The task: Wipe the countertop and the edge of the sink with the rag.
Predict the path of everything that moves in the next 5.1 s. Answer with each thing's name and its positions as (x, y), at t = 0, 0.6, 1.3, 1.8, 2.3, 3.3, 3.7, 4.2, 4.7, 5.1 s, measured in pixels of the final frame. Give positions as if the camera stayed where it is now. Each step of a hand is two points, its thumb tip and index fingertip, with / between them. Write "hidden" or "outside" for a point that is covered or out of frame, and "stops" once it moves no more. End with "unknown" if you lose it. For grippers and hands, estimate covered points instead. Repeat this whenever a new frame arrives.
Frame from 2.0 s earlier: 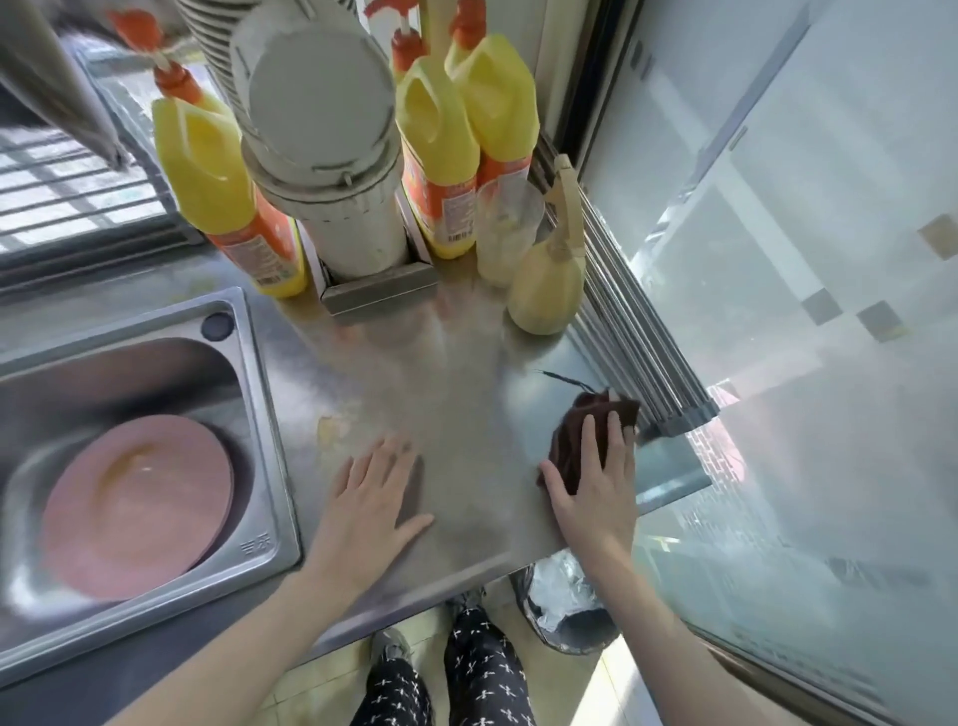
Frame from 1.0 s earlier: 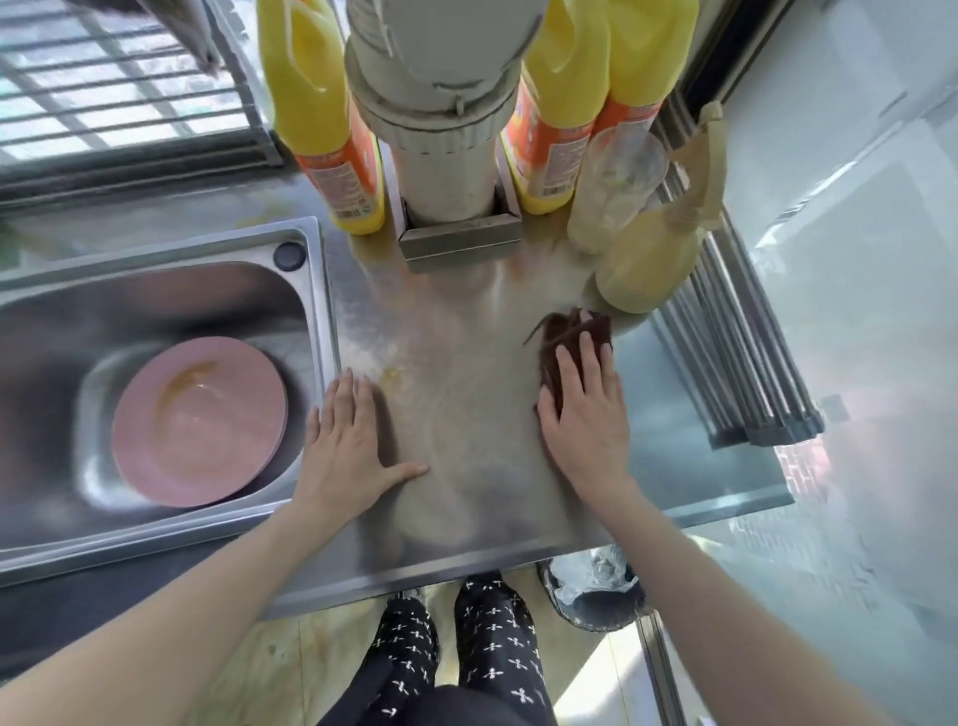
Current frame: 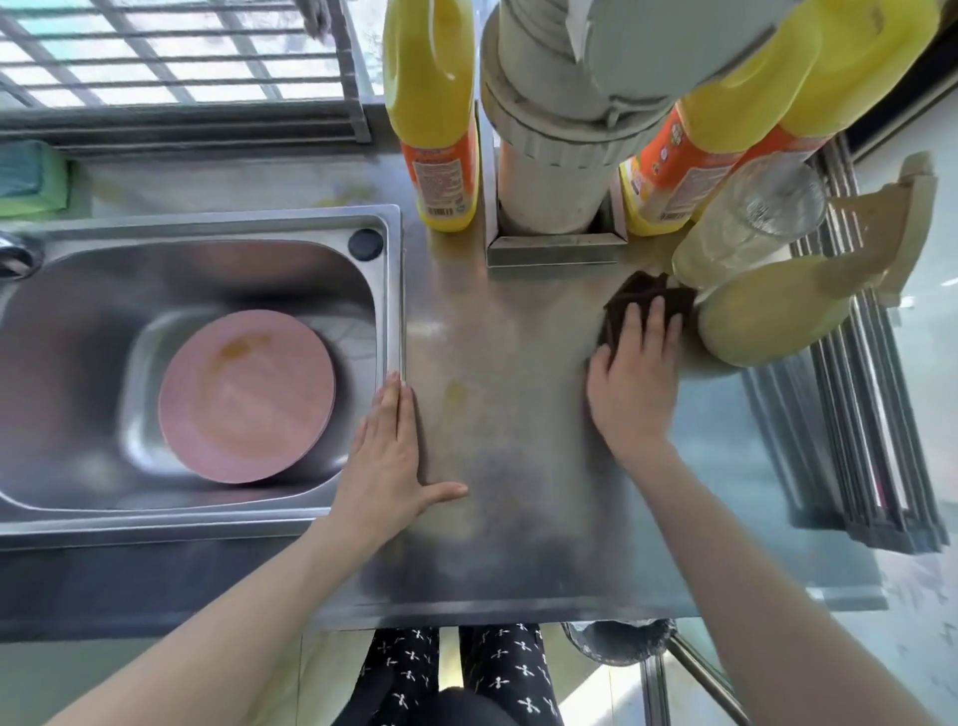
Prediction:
dark brown rag: (647, 308) (450, 375) (431, 385) (502, 506) (385, 580) (209, 542) (152, 533) outside outside (6, 571)
left hand: (471, 484)/(402, 377) (382, 497)/(383, 446) (385, 511)/(382, 442) (344, 597)/(347, 511) (250, 663)/(233, 584) outside outside outside outside outside
right hand: (606, 348)/(632, 314) (462, 430)/(443, 385) (462, 428)/(431, 391) (522, 572)/(502, 516) (402, 646)/(388, 586) (173, 604)/(208, 532) (141, 599)/(166, 522) outside outside (43, 622)/outside

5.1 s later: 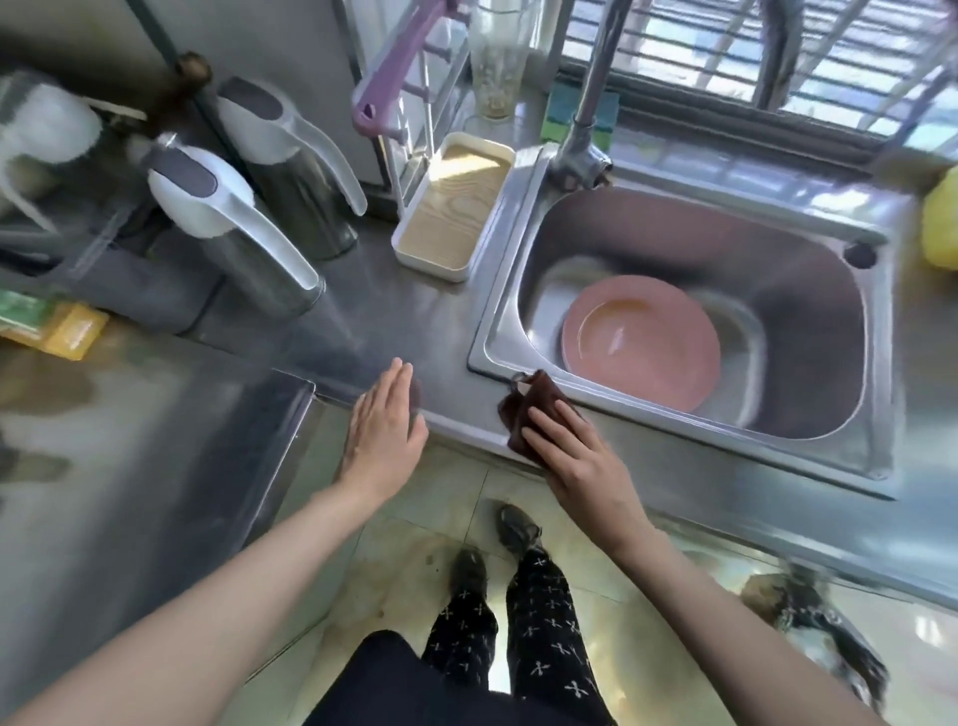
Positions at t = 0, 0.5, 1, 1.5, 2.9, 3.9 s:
dark brown rag: (536, 412) (741, 473) outside (848, 206) (674, 143) (815, 177)
left hand: (419, 408)/(405, 354) (591, 395)/(601, 347) (743, 298)/(747, 259) (713, 219)/(701, 168) (669, 237)/(658, 186) (696, 268)/(689, 221)
right hand: (547, 465)/(527, 431) (743, 532)/(726, 486) outside (809, 237)/(818, 210) (674, 166)/(643, 156) (818, 203)/(783, 174)

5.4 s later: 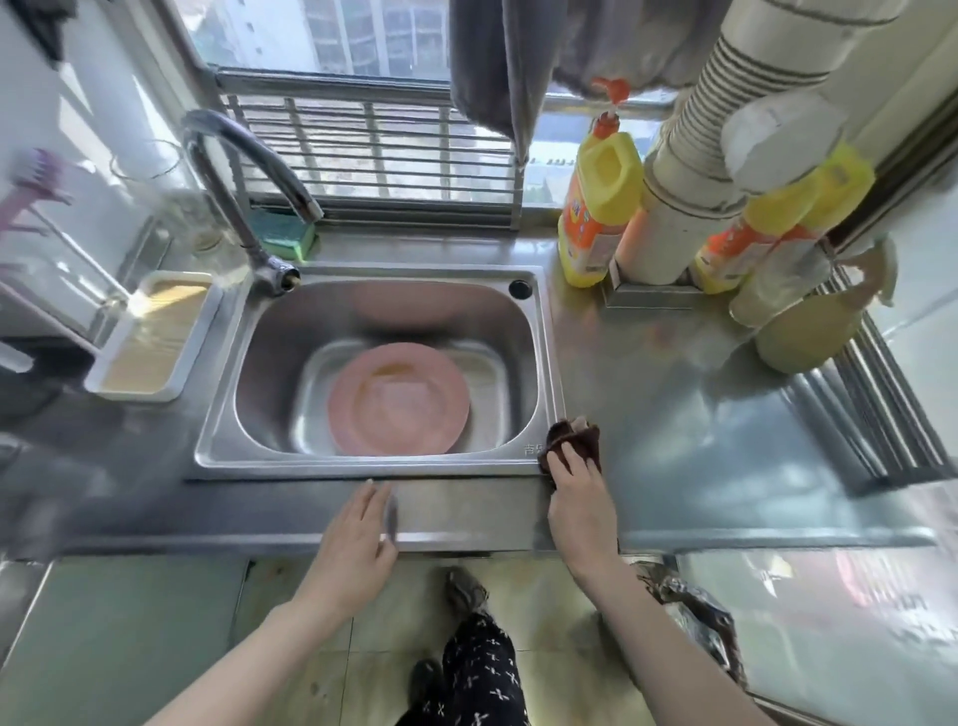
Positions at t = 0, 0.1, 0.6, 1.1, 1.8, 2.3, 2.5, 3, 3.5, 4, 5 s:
dark brown rag: (570, 449) (571, 470) (373, 487) (182, 508) (69, 471) (23, 510) outside outside outside outside outside
left hand: (390, 526)/(384, 472) (367, 547)/(359, 490) (239, 601)/(209, 547) (52, 611)/outside outside outside outside outside outside outside outside
right hand: (565, 498)/(551, 460) (556, 525)/(543, 480) (379, 578)/(358, 519) (212, 535)/(162, 505) (63, 515)/(73, 479) (63, 533)/(20, 524) outside outside outside outside outside

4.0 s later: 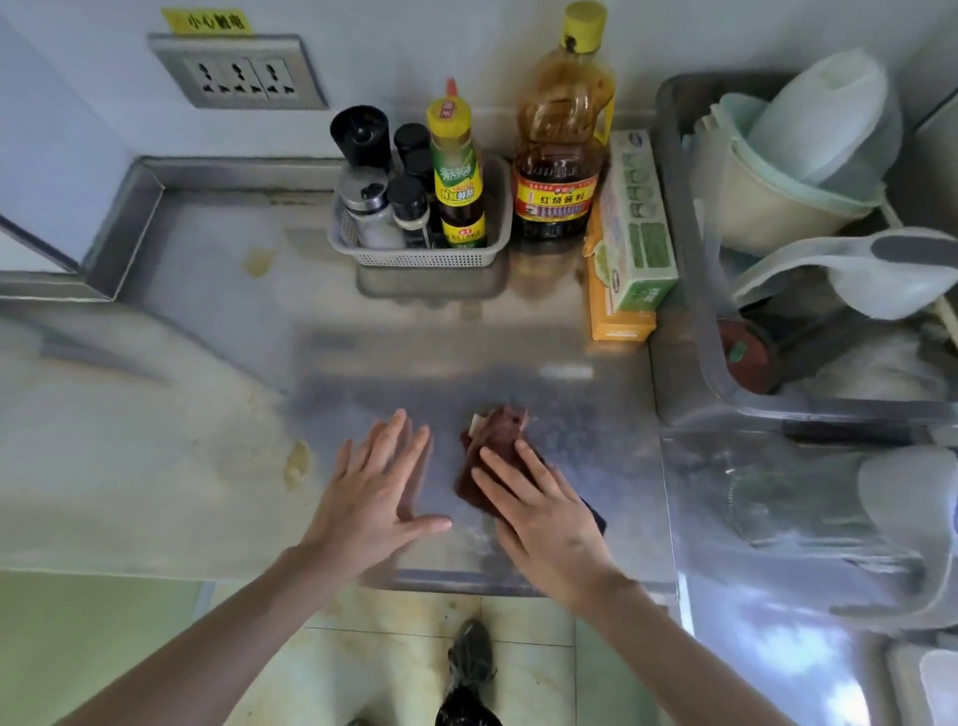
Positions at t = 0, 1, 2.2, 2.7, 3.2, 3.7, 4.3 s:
dark brown rag: (498, 455) (424, 356) (276, 453) (375, 395) (317, 279) (281, 213) (224, 206)
left hand: (456, 522)/(425, 424) (286, 480)/(230, 413) (95, 548)/(141, 430) (116, 544)/(145, 431) (150, 390)/(146, 314) (185, 376)/(175, 312) (136, 381)/(110, 342)
right hand: (500, 530)/(480, 484) (415, 403)/(403, 369) (238, 506)/(266, 469) (335, 419)/(362, 387) (297, 311)/(307, 280) (265, 241)/(268, 219) (216, 229)/(215, 213)

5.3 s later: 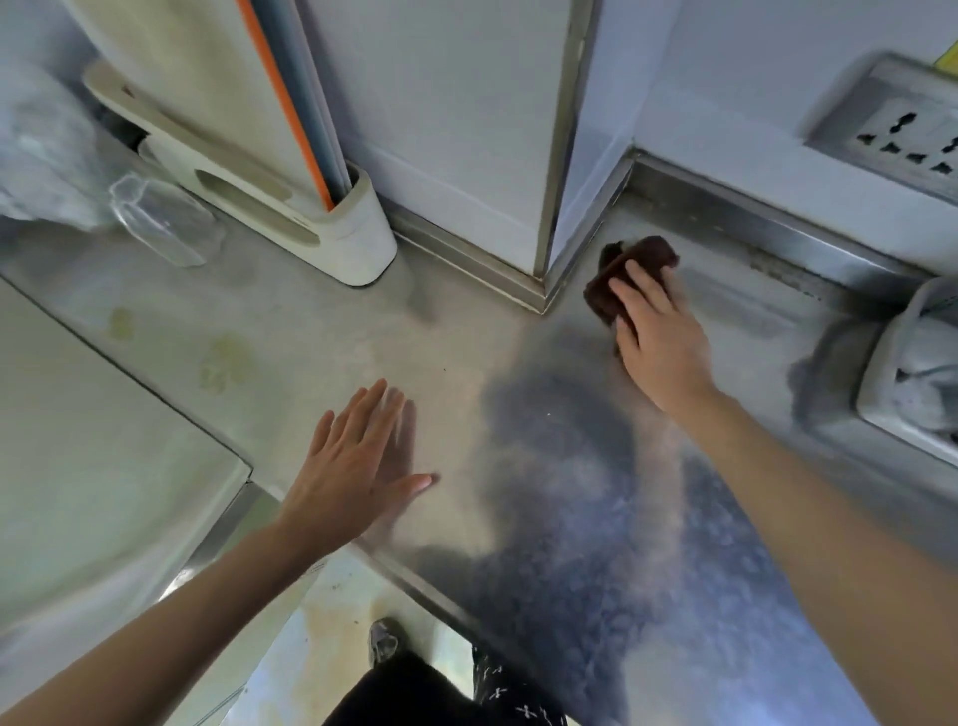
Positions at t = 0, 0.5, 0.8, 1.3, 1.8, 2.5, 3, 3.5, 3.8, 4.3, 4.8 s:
dark brown rag: (630, 278) (564, 442) (516, 460) (516, 449) (382, 403) (311, 405) (264, 381) (259, 358) (150, 323) (117, 339) (110, 340)
left hand: (435, 477)/(397, 382) (379, 514)/(322, 409) (408, 507)/(381, 425) (528, 554)/(527, 475) (432, 449)/(412, 408) (327, 462)/(338, 413) (268, 432)/(292, 395) (258, 405)/(283, 370) (163, 355)/(184, 321) (131, 365)/(148, 328) (105, 371)/(139, 343)
right hand: (619, 317)/(612, 285) (557, 489)/(552, 450) (489, 484)/(498, 449) (587, 483)/(593, 443) (555, 486)/(569, 440) (350, 387)/(356, 341) (351, 382)/(369, 352) (360, 380)/(372, 349) (349, 375)/(372, 350) (186, 367)/(205, 324) (187, 366)/(210, 326)

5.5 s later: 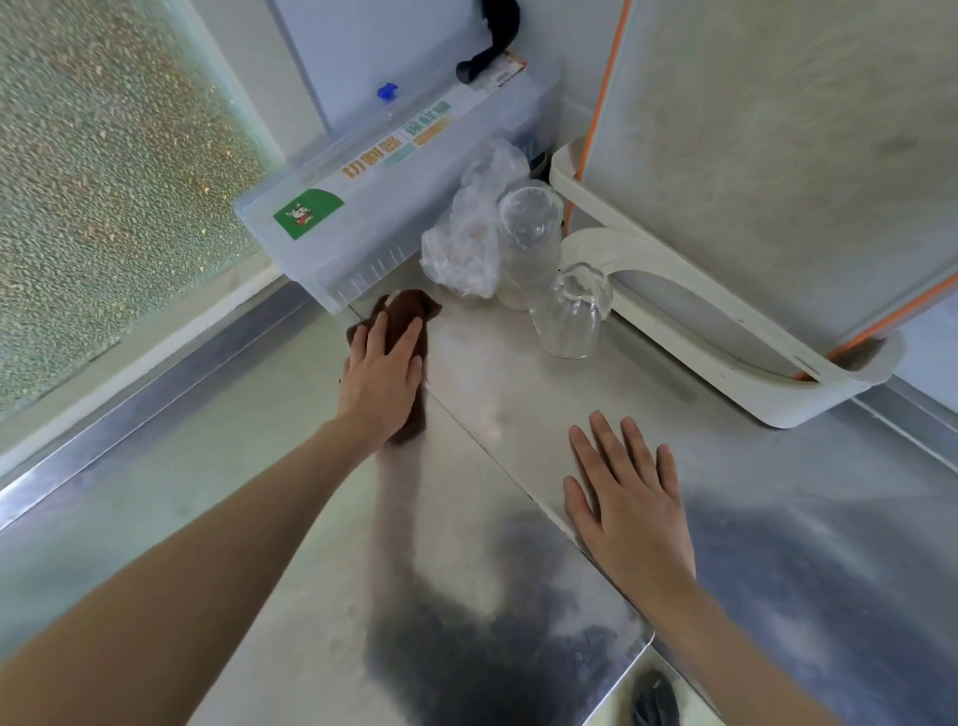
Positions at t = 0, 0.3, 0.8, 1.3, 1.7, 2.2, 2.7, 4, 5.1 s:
dark brown rag: (395, 329) (481, 424) (563, 573) (477, 542) (381, 717) outside (269, 580) (222, 401) outside
left hand: (414, 353)/(414, 317) (494, 465)/(503, 420) (579, 643)/(584, 573) outside outside outside (195, 630)/(107, 579) (140, 617)/(83, 588) outside
right hand: (574, 478)/(582, 434) (575, 478)/(576, 423) (622, 534)/(606, 484) (466, 621)/(448, 562) outside outside (275, 640)/(272, 597) (220, 429)/(225, 406) outside

